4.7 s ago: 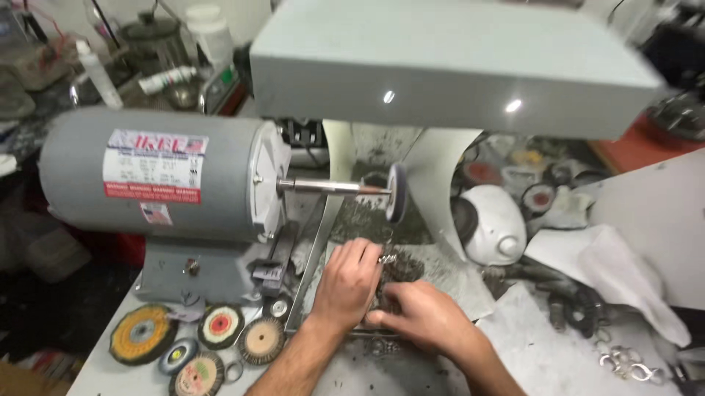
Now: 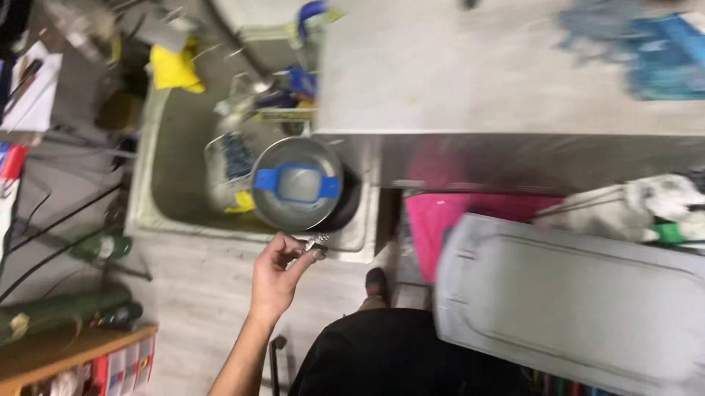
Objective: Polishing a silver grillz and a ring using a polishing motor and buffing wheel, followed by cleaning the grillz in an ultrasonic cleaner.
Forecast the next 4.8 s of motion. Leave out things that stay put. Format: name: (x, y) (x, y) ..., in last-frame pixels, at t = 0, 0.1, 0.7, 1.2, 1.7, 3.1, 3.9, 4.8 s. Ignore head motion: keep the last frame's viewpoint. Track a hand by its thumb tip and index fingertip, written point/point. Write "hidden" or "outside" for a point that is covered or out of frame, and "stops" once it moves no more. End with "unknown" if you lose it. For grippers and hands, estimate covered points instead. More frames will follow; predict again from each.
silver grillz: (317, 242) (263, 261) outside (199, 309) (374, 242) (539, 244) (458, 204) (612, 216)
gray plastic lid: hidden (473, 280) (141, 217) (149, 217) (149, 217) (149, 217) (149, 217) hidden
long blue-tipped tweezers: hidden hidden hidden hidden (586, 252) (595, 252) (590, 347) outside
crumpled paper towel: hidden hidden hidden hidden (653, 194) (653, 194) (653, 194) (645, 224)
left hand: (316, 253)/(300, 257) (258, 269)/(247, 277) outside (192, 314)/(193, 322) (370, 249)/(365, 246) (520, 256)/(531, 243) (442, 212)/(444, 204) (643, 260)/(654, 258)

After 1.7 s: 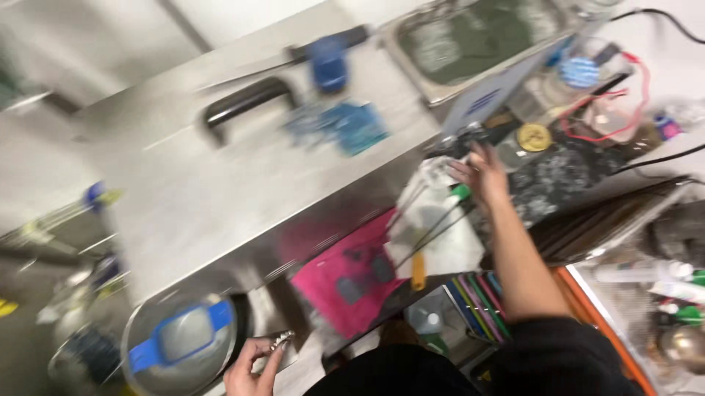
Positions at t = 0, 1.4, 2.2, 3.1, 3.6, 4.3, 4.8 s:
silver grillz: (282, 339) (393, 253) (323, 262) (416, 207) (460, 182) (489, 179) (500, 176)
long blue-tipped tweezers: (432, 233) (436, 230) (470, 298) (563, 226) (561, 229) (519, 218) (525, 207)
crumpled paper towel: (437, 173) (437, 173) (437, 173) (445, 196) (454, 188) stops
left hand: (282, 348)/(276, 349) (387, 270)/(388, 256) (316, 277)/(314, 269) (455, 220)/(459, 215) (456, 191)/(451, 182) (481, 190)/(471, 188) (491, 185)/(482, 184)
right hand: (470, 158)/(484, 144) (446, 212)/(455, 230) (466, 287)/(464, 300) (563, 241)/(573, 274) (584, 253)/(572, 236) (545, 231)/(528, 222) (560, 220)/(544, 221)

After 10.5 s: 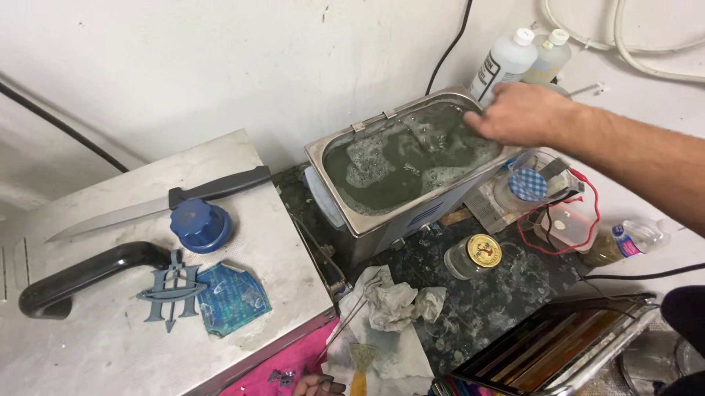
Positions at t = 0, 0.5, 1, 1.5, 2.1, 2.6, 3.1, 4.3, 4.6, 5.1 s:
long blue-tipped tweezers: (523, 110) (525, 119) (530, 110) (534, 119) (543, 116) (528, 114) (541, 115) (546, 111) (545, 119) (524, 114)
left hand: (326, 377)/(322, 384) (322, 381)/(325, 378) (328, 377)/(330, 373) stops
right hand: (503, 142)/(491, 136) (508, 143)/(491, 140) (512, 138)/(498, 133) (513, 143)/(500, 139) (511, 153)/(506, 143) (511, 142)/(499, 139) (516, 141)/(503, 142) (518, 143)/(506, 138) (519, 144)/(504, 142) (503, 142)/(491, 135)

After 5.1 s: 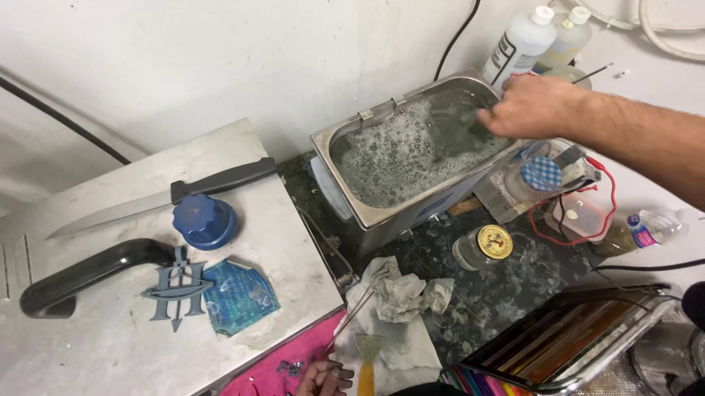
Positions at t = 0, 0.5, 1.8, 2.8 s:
long blue-tipped tweezers: (540, 99) (525, 90) (564, 117) (522, 131)
right hand: (517, 129)/(504, 122) (507, 126)/(491, 123) (598, 118)/(612, 113) (507, 132)/(527, 142)

